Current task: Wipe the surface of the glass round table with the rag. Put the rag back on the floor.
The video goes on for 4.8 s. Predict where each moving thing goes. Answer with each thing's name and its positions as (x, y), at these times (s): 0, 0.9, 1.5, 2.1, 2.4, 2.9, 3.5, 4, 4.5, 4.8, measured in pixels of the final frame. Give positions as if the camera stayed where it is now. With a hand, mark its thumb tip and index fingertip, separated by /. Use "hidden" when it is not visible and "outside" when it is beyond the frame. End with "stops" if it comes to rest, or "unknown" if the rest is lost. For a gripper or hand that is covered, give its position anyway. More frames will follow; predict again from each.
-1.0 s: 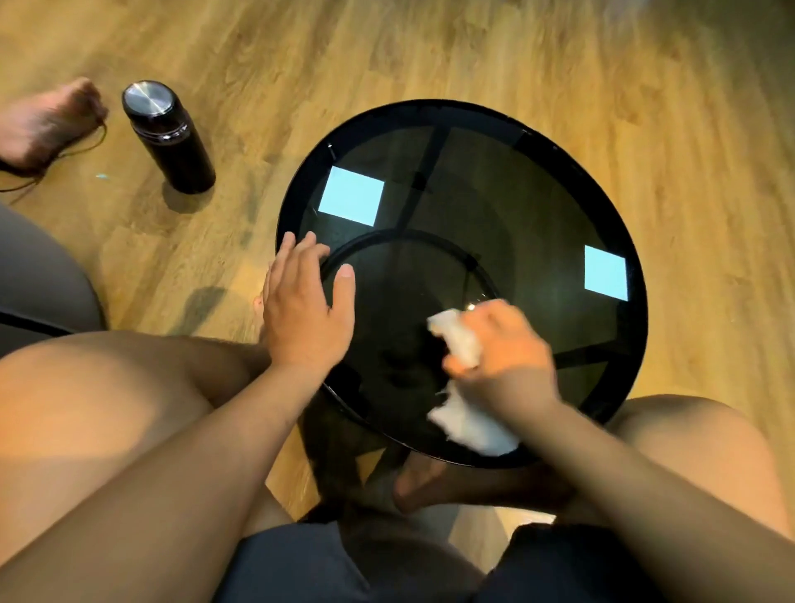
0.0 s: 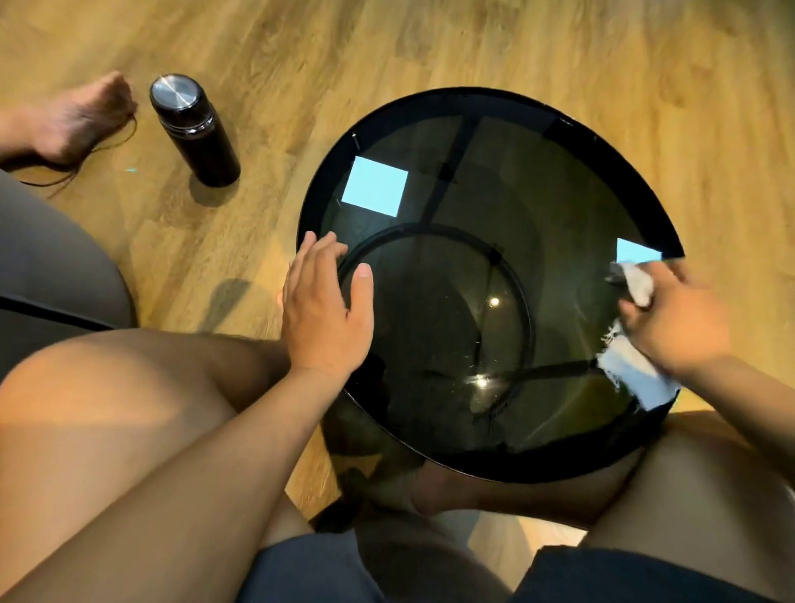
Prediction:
light grey rag: (635, 341) (617, 308) (399, 293) (459, 251) (381, 189) (615, 209) (509, 459) (591, 464) (657, 472) (674, 500)
left hand: (358, 265)/(348, 248) (358, 266)/(333, 237) (342, 262)/(308, 224) (356, 267)/(323, 233) (365, 269)/(330, 234) (369, 268)/(330, 233) (448, 331)/(424, 298) (628, 448)/(609, 438) (616, 419)/(578, 377) (647, 452)/(618, 392)
right hand: (621, 301)/(633, 281) (608, 251)/(618, 251) (395, 259)/(395, 245) (427, 202)/(432, 209) (348, 149)/(346, 131) (616, 177)/(631, 178) (517, 407)/(511, 405) (704, 359)/(599, 372) (771, 414)/(700, 386) outside/(729, 421)

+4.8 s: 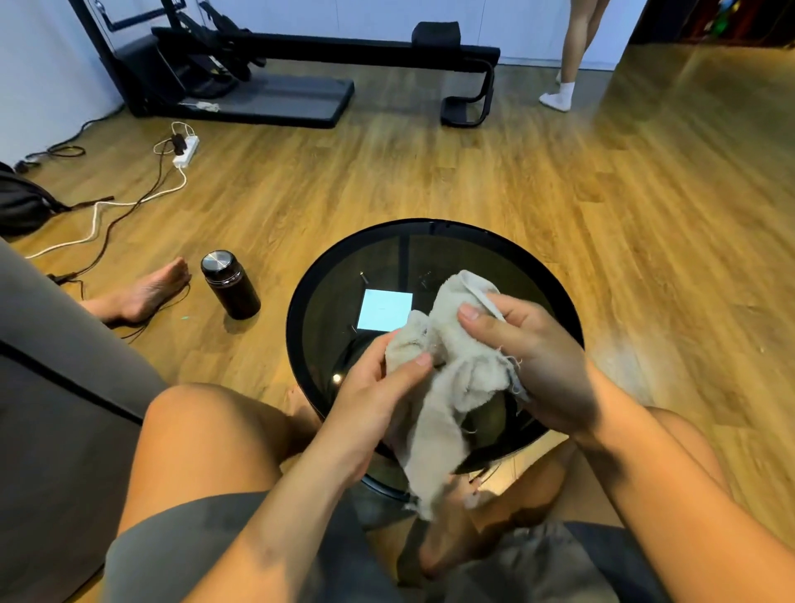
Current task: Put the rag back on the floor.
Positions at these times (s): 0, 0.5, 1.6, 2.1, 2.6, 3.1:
light grey rag: (447, 375) (466, 396) (612, 269) (711, 294) (685, 274) (656, 321)
left hand: (430, 354)/(432, 340) (382, 377)/(399, 339) (530, 195)/(517, 183) (648, 227)/(644, 228) (654, 256)/(668, 214) (648, 267)/(653, 274)
right hand: (461, 309)/(441, 321) (559, 304)/(466, 317) (753, 273)/(755, 249) outside (773, 280)/(740, 282) (703, 315)/(709, 273)

